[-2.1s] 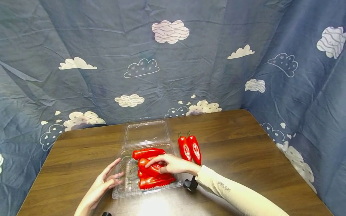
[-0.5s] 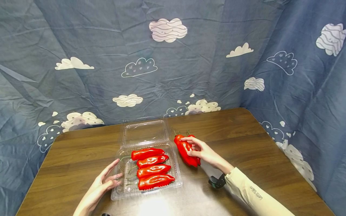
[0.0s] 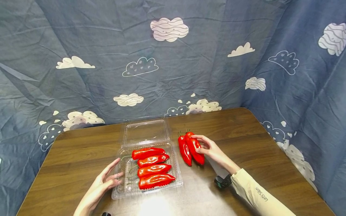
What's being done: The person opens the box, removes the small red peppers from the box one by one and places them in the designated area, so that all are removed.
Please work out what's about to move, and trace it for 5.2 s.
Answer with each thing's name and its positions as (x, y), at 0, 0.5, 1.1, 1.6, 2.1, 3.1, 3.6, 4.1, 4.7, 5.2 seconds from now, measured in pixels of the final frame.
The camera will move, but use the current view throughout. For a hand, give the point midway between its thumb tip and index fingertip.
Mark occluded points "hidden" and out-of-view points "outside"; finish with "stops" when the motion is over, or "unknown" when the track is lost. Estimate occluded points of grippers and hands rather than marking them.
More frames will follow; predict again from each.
red pepper: (195, 149) (202, 144) (204, 145) stops
red pepper: (148, 154) (148, 154) (148, 154) (148, 154) (148, 154) (148, 154) (148, 154) (146, 153) (150, 160) (154, 163)
right hand: (198, 143) (205, 140) (208, 141) (207, 141) (209, 136) (171, 144) (157, 147) (152, 151) (155, 156) (156, 160)

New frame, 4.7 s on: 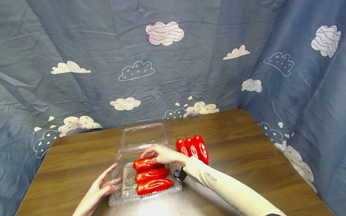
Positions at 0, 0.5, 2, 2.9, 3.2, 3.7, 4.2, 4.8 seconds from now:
red pepper: (148, 164) (151, 167) (183, 151) (200, 145) (206, 143) (211, 145) (211, 148) (210, 148)
right hand: (152, 160) (153, 164) (183, 145) (201, 137) (208, 137) (213, 138) stops

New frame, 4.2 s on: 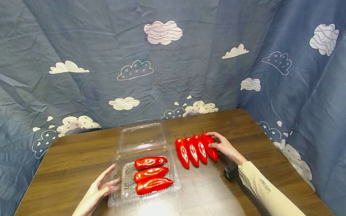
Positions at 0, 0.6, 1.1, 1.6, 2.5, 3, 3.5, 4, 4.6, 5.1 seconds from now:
red pepper: (154, 186) (154, 186) (154, 186) (154, 186) (154, 186) (150, 187) (150, 188) (151, 183) (159, 168) (166, 160)
right hand: (211, 140) (213, 138) (208, 135) (182, 144) (154, 176) (153, 183) (155, 185) (156, 179) (162, 166) (170, 157)

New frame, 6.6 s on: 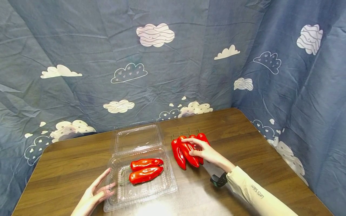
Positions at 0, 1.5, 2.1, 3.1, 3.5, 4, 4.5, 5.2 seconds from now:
red pepper: (188, 151) (211, 142) (215, 145) stops
right hand: (190, 146) (214, 137) (217, 140) (218, 136) (213, 134) (196, 139) (185, 143) (159, 158)

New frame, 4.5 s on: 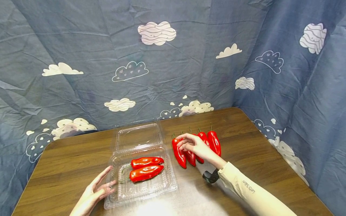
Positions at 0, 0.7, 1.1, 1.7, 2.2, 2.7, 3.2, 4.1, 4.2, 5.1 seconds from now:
red pepper: (146, 173) (146, 173) (146, 173) (146, 177) (148, 179) (148, 177) (152, 169) (170, 156) (172, 156) (192, 148)
right hand: (185, 142) (159, 157) (153, 166) (152, 176) (153, 181) (152, 178) (154, 168) (172, 153) (174, 153) (195, 143)

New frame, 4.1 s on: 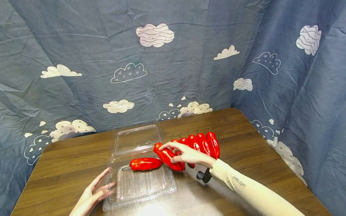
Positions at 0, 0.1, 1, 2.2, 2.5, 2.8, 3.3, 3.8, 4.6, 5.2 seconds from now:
red pepper: (169, 157) (170, 157) (191, 149) (212, 141) (218, 139) (221, 140) stops
right hand: (171, 154) (172, 153) (194, 144) (215, 136) (221, 134) (225, 135) (224, 137) (225, 133) (204, 134) (178, 146)

